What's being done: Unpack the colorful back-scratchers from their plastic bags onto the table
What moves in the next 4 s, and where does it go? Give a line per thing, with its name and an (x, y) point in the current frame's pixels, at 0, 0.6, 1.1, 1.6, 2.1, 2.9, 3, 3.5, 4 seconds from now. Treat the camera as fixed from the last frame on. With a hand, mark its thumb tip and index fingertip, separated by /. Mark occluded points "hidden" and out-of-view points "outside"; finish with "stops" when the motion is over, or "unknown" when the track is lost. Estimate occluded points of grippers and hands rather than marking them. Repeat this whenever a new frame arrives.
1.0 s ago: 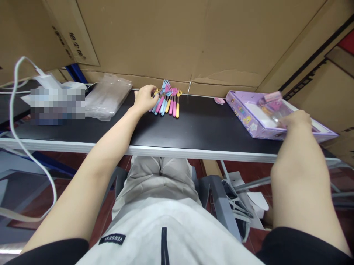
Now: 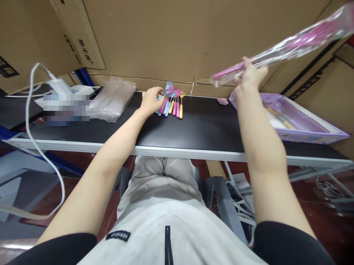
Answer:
clear plastic bag with pink header: (288, 48) (206, 90) (205, 94) (199, 98) (227, 92) (219, 91) (215, 93) (189, 119) (178, 129)
pink back-scratcher: (274, 54) (198, 94) (194, 98) (188, 99) (174, 84) (177, 100) (176, 101) (177, 102) hidden
pink handle grip: (228, 72) (182, 101) (180, 101) (171, 100) (161, 87) (169, 100) (170, 101) (175, 109) hidden
left hand: (163, 97)/(165, 92) (172, 104)/(172, 105) (171, 105)/(171, 106) (166, 103)/(167, 104) (157, 89)/(157, 92) (177, 112)/(177, 111) (177, 112)/(176, 112) (172, 95)/(171, 103) (170, 100)/(168, 103)
right hand: (243, 61)/(244, 55) (186, 93)/(190, 94) (189, 95)/(191, 94) (219, 89)/(212, 88) (245, 97)/(242, 89) (239, 87)/(232, 84) (235, 84)/(228, 82) (188, 93)/(190, 95) (175, 98)/(182, 101)

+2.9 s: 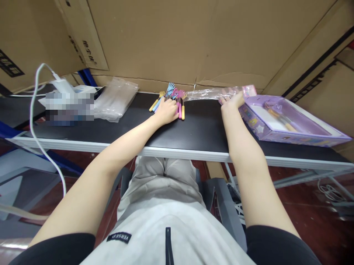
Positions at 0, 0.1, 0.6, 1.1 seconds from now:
clear plastic bag with pink header: (220, 93) (217, 95) (190, 120) (179, 130)
pink handle grip: (171, 101) (172, 102) (176, 110) hidden
left hand: (178, 113)/(178, 112) (178, 113)/(177, 113) (173, 97)/(172, 104) (171, 101)/(169, 104)
right hand: (240, 90)/(233, 86) (236, 86)/(229, 85) (190, 94)/(191, 96) (177, 99)/(183, 102)

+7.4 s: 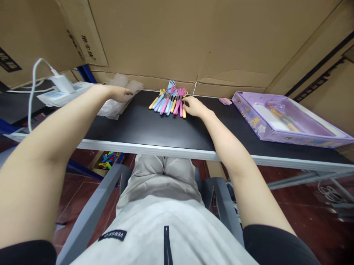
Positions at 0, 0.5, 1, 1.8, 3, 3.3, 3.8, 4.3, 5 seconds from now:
pink back-scratcher: (179, 102) (178, 102) (179, 103) (185, 99) (189, 93) (191, 91) (199, 79) (212, 98) (200, 100)
pink handle grip: (176, 108) (176, 110) (176, 110) (172, 98) (173, 94) (175, 90) (166, 79) (144, 88) (143, 94)
right hand: (185, 106)/(179, 102) (181, 106)/(172, 106) (182, 106)/(174, 107) (181, 100)/(177, 99) (178, 94)/(178, 98) (180, 90)/(179, 95) (193, 80)/(189, 84) (204, 101)/(200, 100) (200, 103)/(194, 102)

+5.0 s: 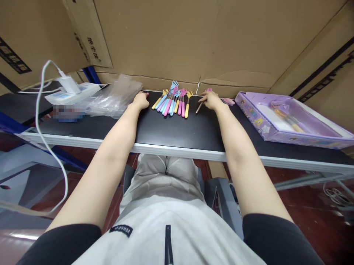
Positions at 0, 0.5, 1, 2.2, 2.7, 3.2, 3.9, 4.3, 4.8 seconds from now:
blue back-scratcher: (171, 94) (171, 94) (171, 94) (184, 90) (193, 89) (221, 89) (206, 99) (202, 104) (201, 104)
blue handle grip: hidden hidden (165, 104) (175, 93) (182, 91) (153, 75) (145, 97) hidden hidden
right hand: (203, 103)/(197, 103) (200, 105)/(195, 104) (196, 105)/(191, 101) (187, 92)/(180, 81) (189, 89)/(184, 93) (215, 86)/(212, 90) (207, 99)/(200, 98) (205, 105)/(199, 103) (203, 106)/(198, 102)

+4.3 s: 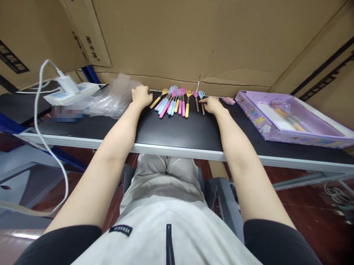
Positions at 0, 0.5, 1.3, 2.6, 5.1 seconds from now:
yellow back-scratcher: (159, 99) (160, 98) (162, 86) (194, 91) (203, 103)
yellow handle grip: (155, 103) (158, 101) (157, 90) (183, 93) (143, 100)
left hand: (152, 96)/(150, 95) (156, 104)/(155, 106) (158, 95)/(154, 89) (178, 95)/(175, 98) unknown
right hand: (205, 104)/(199, 102) (203, 105)/(198, 101) (195, 95)/(188, 86) (194, 90)/(191, 94) (204, 105)/(201, 101)

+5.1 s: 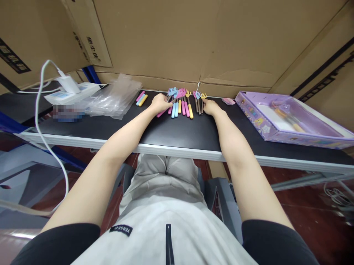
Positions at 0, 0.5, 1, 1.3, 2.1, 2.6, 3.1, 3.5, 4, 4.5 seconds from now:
pink back-scratcher: hidden (175, 95) (187, 97) (189, 96) (192, 92) (192, 91) (192, 91) (193, 92) stops
right hand: (204, 106)/(201, 101) (191, 94)/(187, 81) (181, 99)/(178, 101) (184, 98)/(182, 100) (187, 94)/(184, 95) (189, 92)/(185, 93) (189, 93)/(185, 95) (188, 94)/(185, 94) (188, 93)/(186, 95) (194, 94)/(192, 95)

